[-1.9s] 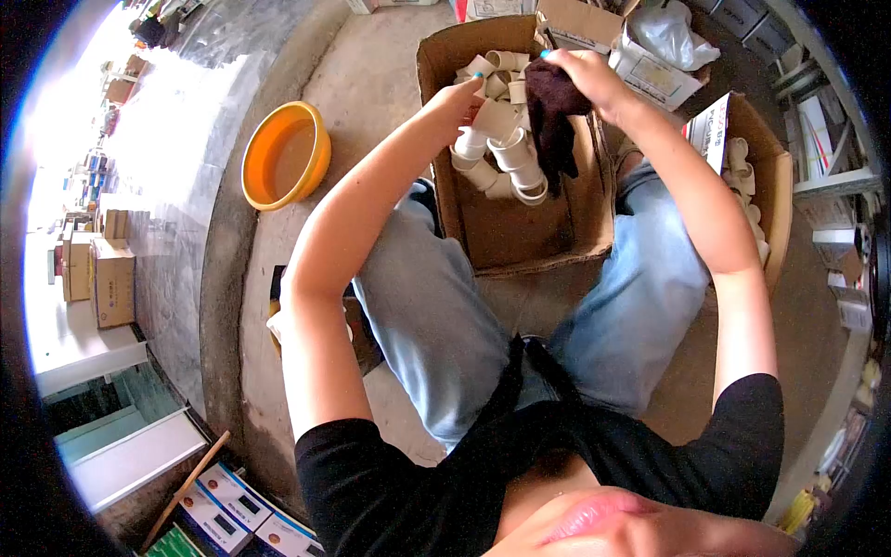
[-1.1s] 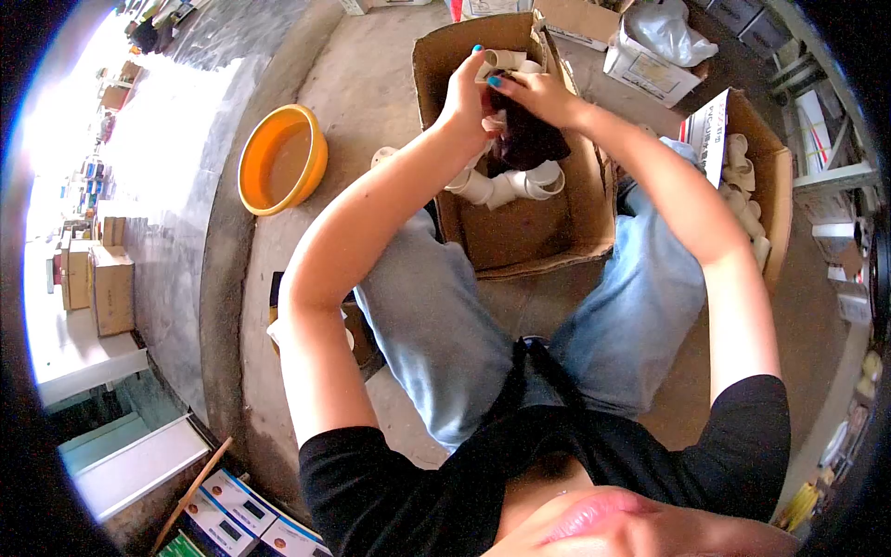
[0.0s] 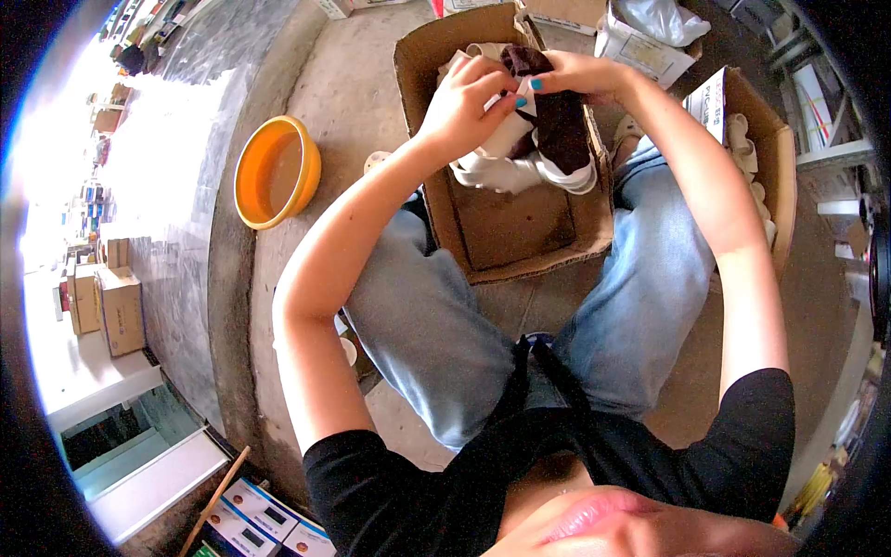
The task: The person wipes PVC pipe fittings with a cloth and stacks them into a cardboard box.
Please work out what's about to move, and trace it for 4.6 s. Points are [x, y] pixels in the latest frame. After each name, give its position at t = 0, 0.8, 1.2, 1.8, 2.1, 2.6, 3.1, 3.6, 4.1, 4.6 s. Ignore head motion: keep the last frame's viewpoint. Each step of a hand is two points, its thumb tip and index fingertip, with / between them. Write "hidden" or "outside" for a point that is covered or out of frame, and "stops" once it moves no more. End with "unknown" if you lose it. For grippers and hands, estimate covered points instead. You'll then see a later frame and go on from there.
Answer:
dark maroon cloth: [557, 117] [494, 104] [505, 101] [546, 119] [547, 109] [510, 79] [578, 102] [542, 81] [505, 89] [567, 92]
bundle of white PVC pipe fittings: [510, 145] [500, 145] [493, 141] [520, 152] [531, 153] [526, 130] [535, 134] [534, 140] [515, 149] [520, 121]
left hand: [518, 101]/[508, 83] [470, 74]/[483, 81] [494, 83]/[500, 89] [515, 114]/[519, 103] [513, 113]/[514, 100] [503, 82]/[510, 78] [515, 93]/[511, 55] [514, 100]/[512, 87] [499, 98]/[500, 96] [496, 88]/[496, 63]
right hand: [528, 93]/[509, 78] [497, 134]/[493, 66] [497, 116]/[493, 50] [536, 130]/[520, 108] [542, 126]/[521, 102] [517, 92]/[517, 44] [548, 52]/[529, 67] [547, 99]/[526, 87] [524, 95]/[513, 57] [527, 62]/[518, 77]

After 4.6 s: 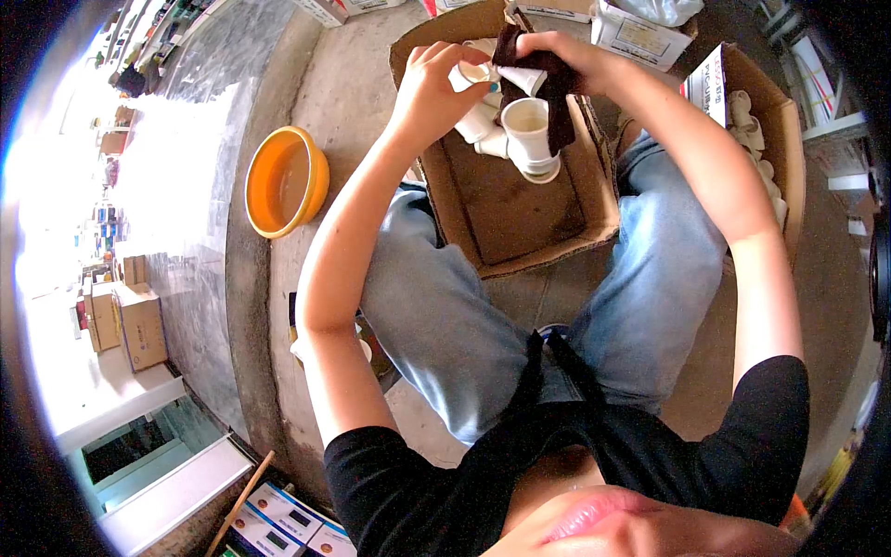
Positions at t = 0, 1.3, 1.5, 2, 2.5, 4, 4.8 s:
dark maroon cloth: [554, 81] [487, 81] [494, 93] [525, 86] [538, 61] [557, 54] [549, 43]
bundle of white PVC pipe fittings: [510, 114] [491, 135] [495, 131] [510, 140] [517, 115] [490, 100] [486, 94]
left hand: [483, 84]/[480, 59] [483, 83]/[481, 84] [483, 95]/[479, 88] [489, 107]/[493, 95] [477, 89]/[468, 63] [454, 97]/[430, 27] [452, 92]/[429, 30]
right hand: [510, 55]/[504, 71] [501, 86]/[493, 54] [497, 107]/[491, 68] [528, 109]/[486, 86] [514, 43]/[491, 58] [549, 9]/outside [574, 16]/outside

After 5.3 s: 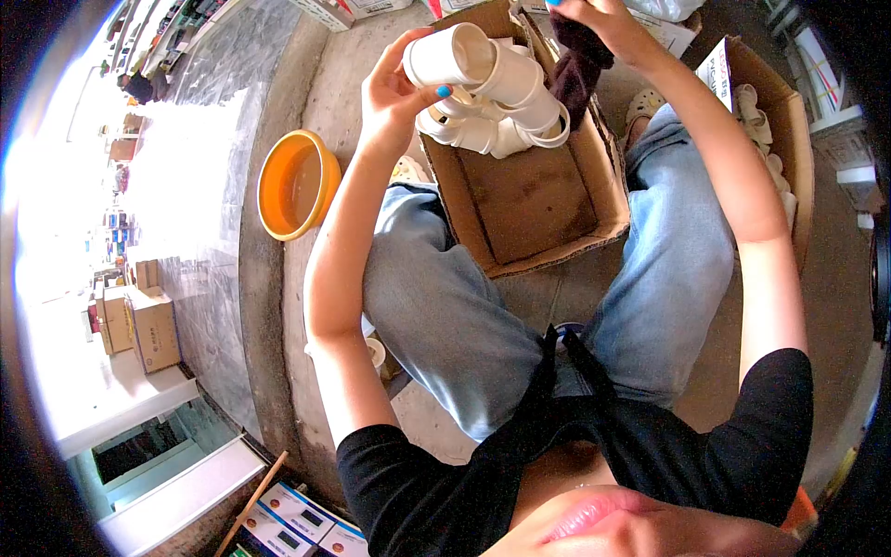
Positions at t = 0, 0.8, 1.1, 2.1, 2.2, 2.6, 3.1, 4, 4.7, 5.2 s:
dark maroon cloth: [578, 63] [588, 68] [584, 79] [551, 94] [545, 82] [545, 91] [532, 106] [534, 101] [505, 50] [517, 79]
bundle of white PVC pipe fittings: [490, 92] [478, 86] [477, 87] [482, 100] [485, 102] [483, 104] [470, 97] [473, 89] [478, 89] [481, 111]
left hand: [452, 88]/[426, 30] [439, 75]/[410, 27] [450, 74]/[422, 30] [446, 70]/[449, 48] [454, 72]/[455, 50] [444, 69]/[453, 56] [467, 82]/[445, 44] [472, 71]/[455, 45] [463, 74]/[438, 44] [450, 68]/[458, 60]
right hand: [562, 9]/[555, 1] [558, 1]/outside [537, 25]/[513, 7] [516, 62]/[482, 31] [518, 58]/[498, 31] [515, 66]/[483, 38] [517, 74]/[488, 44] [512, 68]/[503, 24] [532, 27]/[516, 19] [523, 62]/[494, 13]

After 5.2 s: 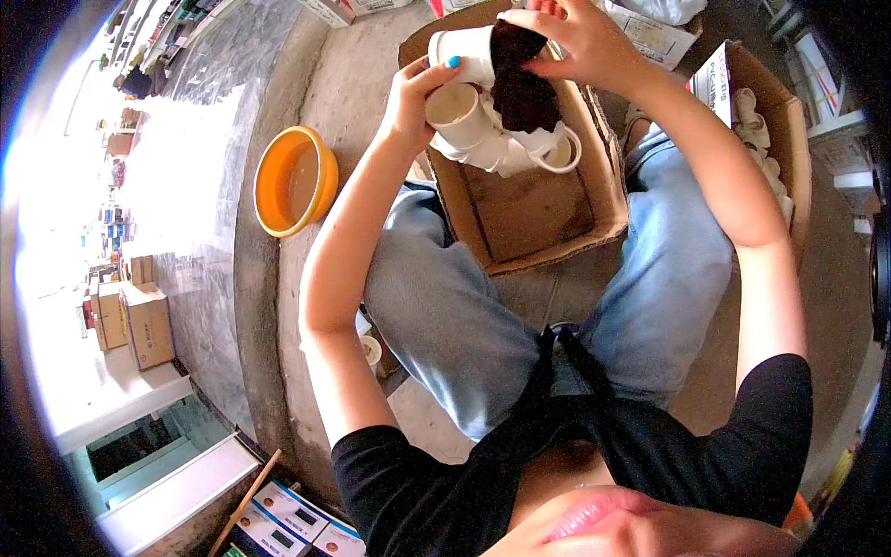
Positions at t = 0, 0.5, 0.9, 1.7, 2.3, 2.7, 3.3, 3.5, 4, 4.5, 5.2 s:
dark maroon cloth: [522, 78] [534, 88] [550, 47] [511, 44] [530, 44] [541, 71] [502, 38] [512, 47] [520, 81] [529, 88] [440, 138]
bundle of white PVC pipe fittings: [484, 109] [485, 87] [506, 95] [504, 112] [504, 95] [506, 96] [498, 105] [492, 105] [495, 123] [510, 124] [498, 122]
left hand: [455, 65]/[463, 57] [485, 87]/[461, 42] [489, 71]/[459, 29] [446, 46]/[473, 57] [491, 80]/[466, 55] [501, 100]/[469, 41] [436, 43]/[454, 47] [440, 47]/[457, 49] [463, 83]/[466, 61] [491, 120]/[477, 72] [474, 98]/[467, 84]
right hand: [529, 61]/[502, 12] [515, 58]/[511, 50] [538, 36]/[519, 35] [536, 67]/[501, 25] [532, 65]/[519, 14] [524, 43]/[521, 69] [533, 49]/[497, 19] [538, 57]/[500, 49] [532, 93]/[505, 60] [516, 68]/[516, 85] [538, 69]/[498, 47]

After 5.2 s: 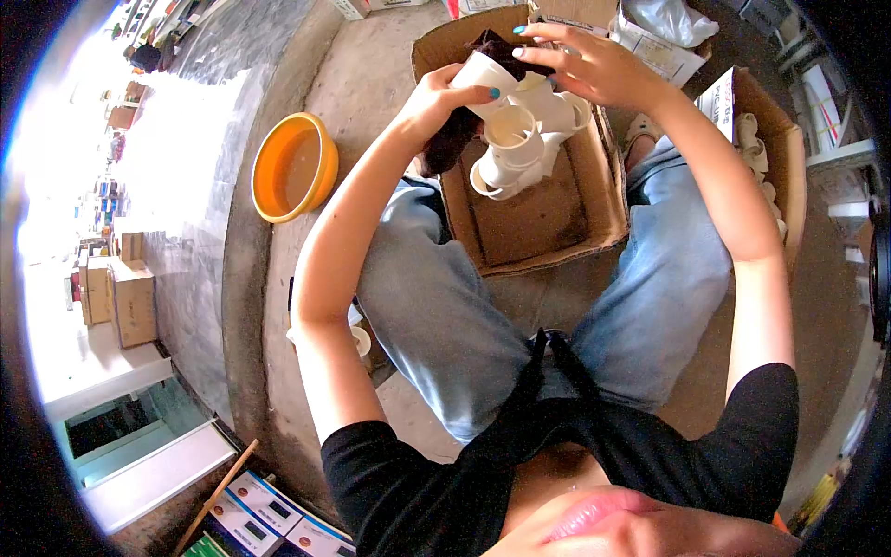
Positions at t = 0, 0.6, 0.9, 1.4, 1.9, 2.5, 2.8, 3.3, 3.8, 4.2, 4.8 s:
dark maroon cloth: [454, 132] [528, 90] [543, 91] [479, 139] [534, 68] [549, 85] [561, 32] [645, 67] [608, 73] [581, 103] [620, 90]
bundle of white PVC pipe fittings: [512, 123] [519, 132] [505, 105] [526, 110] [525, 120] [517, 95] [508, 91] [507, 87] [512, 101] [520, 113] [487, 84]
left hand: [493, 96]/[485, 83] [497, 111]/[504, 94] [504, 113]/[493, 74] [508, 95]/[494, 67] [498, 87]/[503, 92] [500, 100]/[501, 58] [474, 83]/[460, 41] [475, 84]/[452, 28] [483, 90]/[467, 32] [502, 100]/[491, 46] [468, 75]/[445, 30]
right hand: [557, 74]/[523, 48] [545, 102]/[522, 70] [531, 74]/[530, 78] [545, 51]/[549, 48] [552, 87]/[519, 47] [533, 61]/[531, 81] [608, 26]/[596, 13] outside/[656, 3] [593, 24]/outside [557, 86]/[533, 58] [592, 51]/[563, 28]

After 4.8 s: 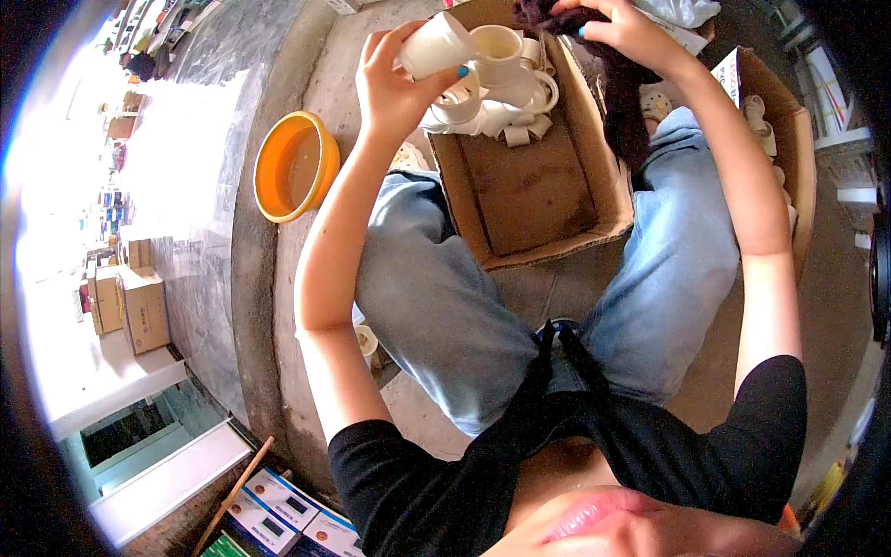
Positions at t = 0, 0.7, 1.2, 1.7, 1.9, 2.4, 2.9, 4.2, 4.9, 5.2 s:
dark maroon cloth: [617, 77] [584, 116] [553, 107] [555, 26] [559, 26] [540, 40] [559, 27] [559, 104] [485, 84] [517, 113]
bundle of white PVC pipe fittings: [476, 78] [470, 82] [465, 83] [500, 66] [537, 87] [506, 95] [489, 82] [513, 109] [518, 122] [500, 125]
left hand: [456, 70]/[429, 25] [448, 59]/[428, 30] [440, 61]/[420, 32] [456, 83]/[432, 38] [451, 63]/[436, 31] [432, 29]/[493, 49] [411, 36]/[465, 37] [522, 102]/[537, 73] [441, 32]/[488, 25] [447, 28]/[498, 24]
right hand: [585, 37]/[554, 14] [516, 99]/[514, 45] [503, 94]/[502, 47] [534, 54]/[535, 11] [541, 69]/[542, 15] [536, 85]/[521, 31] [548, 10]/outside [516, 31]/[505, 42] [495, 103]/[461, 36] [495, 62]/[473, 8]

